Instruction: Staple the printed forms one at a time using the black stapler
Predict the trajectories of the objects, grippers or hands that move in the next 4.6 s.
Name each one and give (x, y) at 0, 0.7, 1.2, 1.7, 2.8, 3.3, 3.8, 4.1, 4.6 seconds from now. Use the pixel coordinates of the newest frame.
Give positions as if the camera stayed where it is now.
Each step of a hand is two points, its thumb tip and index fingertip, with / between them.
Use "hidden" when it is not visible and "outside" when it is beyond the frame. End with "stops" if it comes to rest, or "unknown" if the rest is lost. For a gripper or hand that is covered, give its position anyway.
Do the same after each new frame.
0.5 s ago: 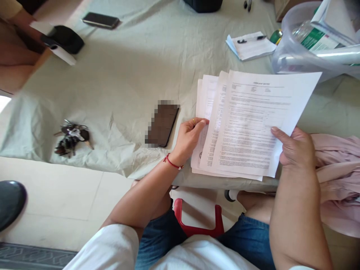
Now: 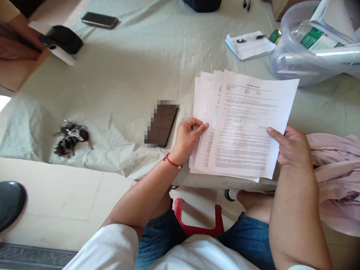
stack of printed paper forms: (241, 125) (251, 125) (250, 126) (245, 128) (239, 131) (229, 132) (278, 96) (311, 77) hidden
left hand: (209, 124)/(203, 129) (211, 127)/(195, 119) (209, 125)/(199, 113) (206, 115)/(202, 123) (206, 120)/(203, 124) (216, 125)/(210, 122) (222, 121)/(217, 117) (221, 142)/(217, 131) unknown
right hand: (264, 129)/(267, 123) (275, 127)/(281, 121) (274, 125)/(280, 120) (271, 125)/(275, 120) (264, 128)/(263, 130) (255, 131)/(258, 124) (279, 129)/(288, 118) (303, 135)/(323, 108) (289, 159)/(290, 148)

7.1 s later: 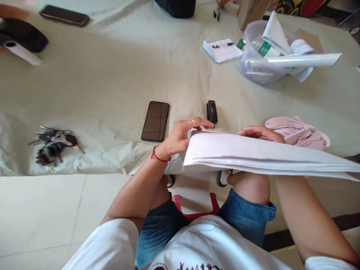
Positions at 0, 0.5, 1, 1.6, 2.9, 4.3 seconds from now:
stack of printed paper forms: (259, 154) (256, 115) (238, 104) (229, 142) (222, 151) (224, 160)
left hand: (212, 140)/(217, 130) (212, 147)/(209, 143) (213, 138)/(211, 131) (200, 118)/(206, 121) (212, 126)/(215, 133) (209, 130)/(207, 137)
right hand: (251, 139)/(245, 131) (240, 136)/(244, 119) (249, 129)/(240, 129) (248, 150)/(240, 153) (216, 120)/(207, 119) (225, 127)/(224, 134)

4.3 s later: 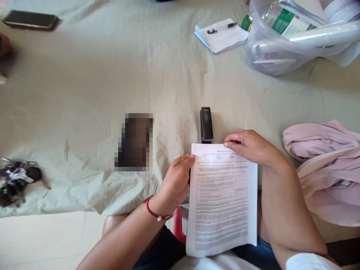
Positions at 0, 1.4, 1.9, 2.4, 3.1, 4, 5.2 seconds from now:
stack of printed paper forms: (223, 197) (231, 186) (228, 185) (229, 186) (227, 191) (209, 156) (209, 123)
left hand: (202, 153)/(200, 162) (196, 156)/(199, 164) (196, 155)/(199, 164) (198, 155)/(199, 164) (198, 157)/(198, 167) (171, 130)/(168, 135) (180, 129)/(186, 130)
right hand: (225, 144)/(225, 151) (229, 134)/(226, 141) (223, 146)/(205, 131) (218, 151)/(199, 138) (225, 140)/(208, 138) (242, 123)/(235, 129) (234, 127)/(234, 122)

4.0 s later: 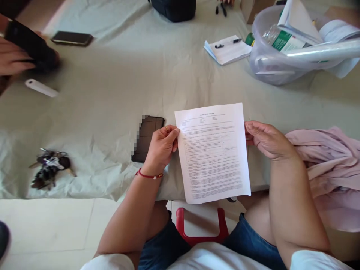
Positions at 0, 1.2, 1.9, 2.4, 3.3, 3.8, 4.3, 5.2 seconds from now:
stack of printed paper forms: (214, 153) (215, 124) (229, 122) (220, 128) (225, 136) (233, 132) (232, 135) (229, 133)
left hand: (182, 130)/(179, 134) (191, 128)/(194, 130) (188, 130)/(188, 131) (188, 127)/(187, 129) unknown
right hand: (244, 125)/(238, 130) (237, 129)/(237, 125) (259, 116)/(264, 114) (237, 129)/(242, 120) (237, 132)/(240, 123) (249, 125)/(256, 114) (247, 125)/(250, 119) (251, 123)/(254, 115)

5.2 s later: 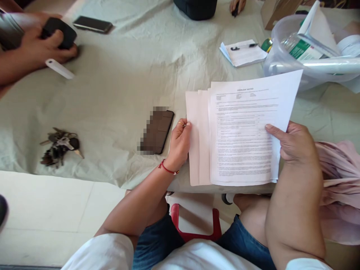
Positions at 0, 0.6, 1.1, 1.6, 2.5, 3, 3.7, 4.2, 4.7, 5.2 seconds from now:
stack of printed paper forms: (239, 133) (236, 134) (234, 134) (236, 134) (230, 138) (230, 139) (231, 139) (232, 140) (231, 140) (244, 135)
left hand: (193, 120)/(191, 127) (192, 119)/(192, 131) (197, 121)/(193, 133) (195, 124)/(193, 119) (202, 125)/(197, 131) (203, 123)/(194, 129) (195, 121)/(191, 131) (196, 123)/(193, 114) unknown
right hand: (262, 126)/(265, 119) (255, 126)/(257, 120) (253, 125)/(254, 120) (257, 126)/(260, 120) (253, 127)/(256, 121) (251, 129)/(253, 123) (253, 128)/(255, 121) (252, 127)/(254, 122) (250, 126)/(252, 122) (274, 120)/(280, 114)

